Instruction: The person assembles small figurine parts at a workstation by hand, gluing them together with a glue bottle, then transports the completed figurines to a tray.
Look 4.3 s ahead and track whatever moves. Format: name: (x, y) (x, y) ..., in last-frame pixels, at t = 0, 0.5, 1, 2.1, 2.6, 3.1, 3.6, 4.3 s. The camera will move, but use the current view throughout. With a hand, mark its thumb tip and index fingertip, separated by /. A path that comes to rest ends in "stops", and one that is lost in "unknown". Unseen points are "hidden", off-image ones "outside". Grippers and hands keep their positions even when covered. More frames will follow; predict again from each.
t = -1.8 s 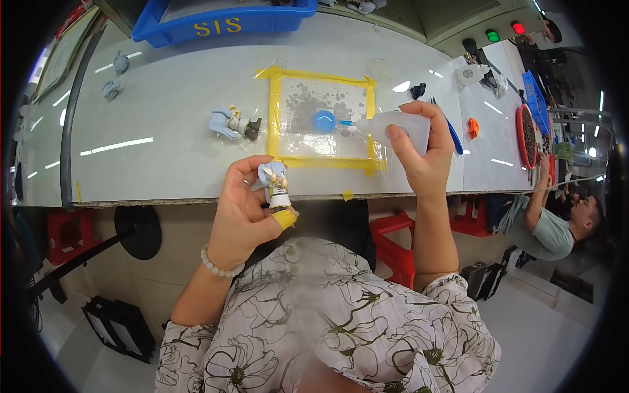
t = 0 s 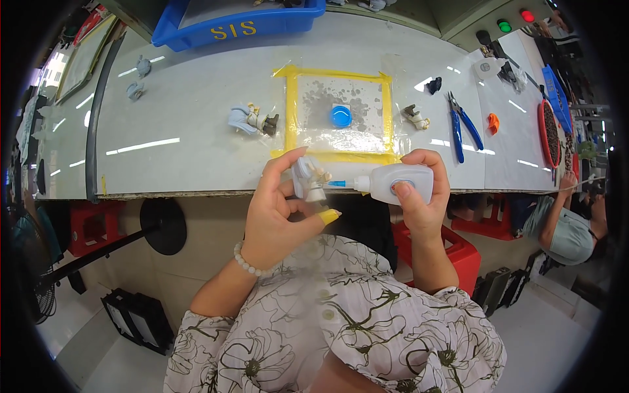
white glue bottle with blue tip: (395, 184) (394, 184) hidden (464, 115) (432, 80) stops
white figurine with pale blue cape: (312, 183) (311, 182) (313, 183) (318, 182) (325, 186) (335, 199) (343, 217) (336, 217)
left hand: (327, 216)/(300, 150) (328, 214)/(301, 149) (330, 216)/(303, 150) (325, 216)/(312, 150) (331, 222)/(319, 150) (324, 227)/(340, 175) (331, 230)/(335, 190) (325, 229)/(331, 206)

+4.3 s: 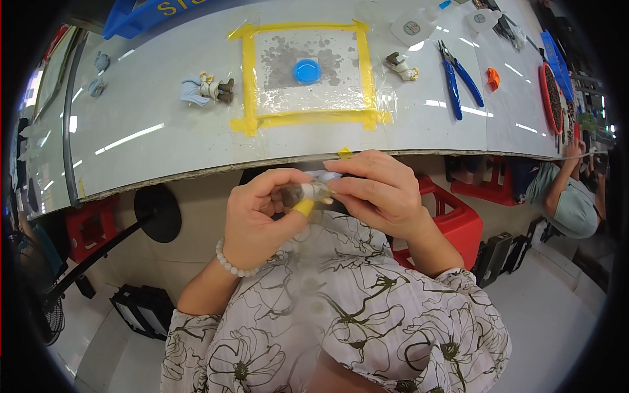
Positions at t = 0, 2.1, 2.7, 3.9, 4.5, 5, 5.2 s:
white figurine with pale blue cape: (313, 190) (295, 193) (298, 193) (293, 192) (290, 190) stops
left hand: (301, 204)/(306, 177) (295, 207)/(292, 180) (296, 210)/(290, 184) (293, 207)/(287, 182) (288, 211)/(281, 183) stops
right hand: (340, 194)/(337, 181) (326, 197)/(319, 185) (326, 200)/(321, 188) (322, 198)/(317, 186) stops

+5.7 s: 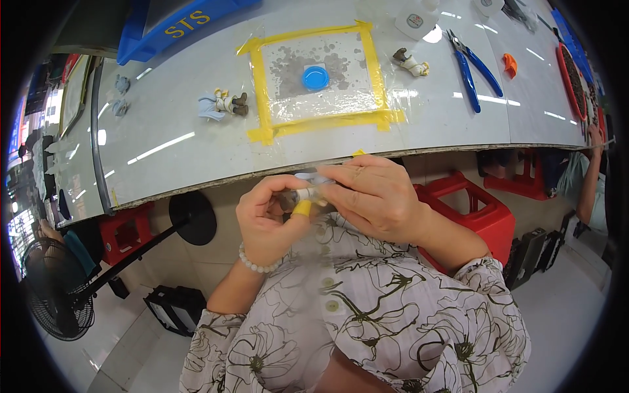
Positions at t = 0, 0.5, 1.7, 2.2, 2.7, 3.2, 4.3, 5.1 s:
right hand: (338, 199)/(329, 185) (338, 197)/(328, 183) (341, 194)/(331, 180) (340, 194)/(333, 178) (339, 198)/(336, 183) (344, 197)/(339, 183) (344, 197)/(336, 186) (334, 186)/(321, 165)

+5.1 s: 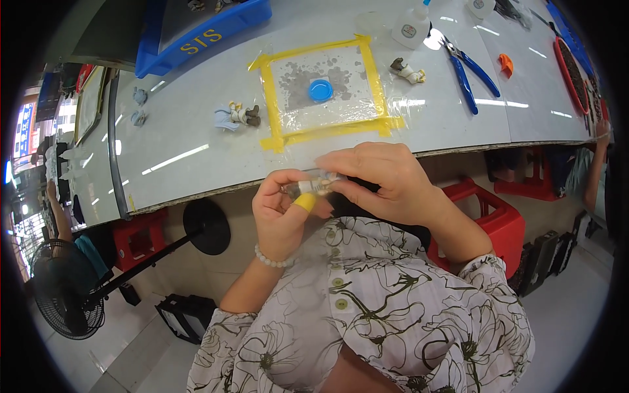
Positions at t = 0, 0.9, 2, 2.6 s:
white figurine with pale blue cape: (313, 185) (178, 171) (160, 147) (160, 147)
white figurine with pale blue cape: hidden hidden outside (367, 175)
left hand: (302, 193)/(303, 173) (187, 180)/(175, 168) (176, 175)/(153, 162) (339, 204)/(331, 158)
right hand: (338, 187)/(326, 167) (491, 71)/(484, 52) outside (396, 140)/(362, 164)

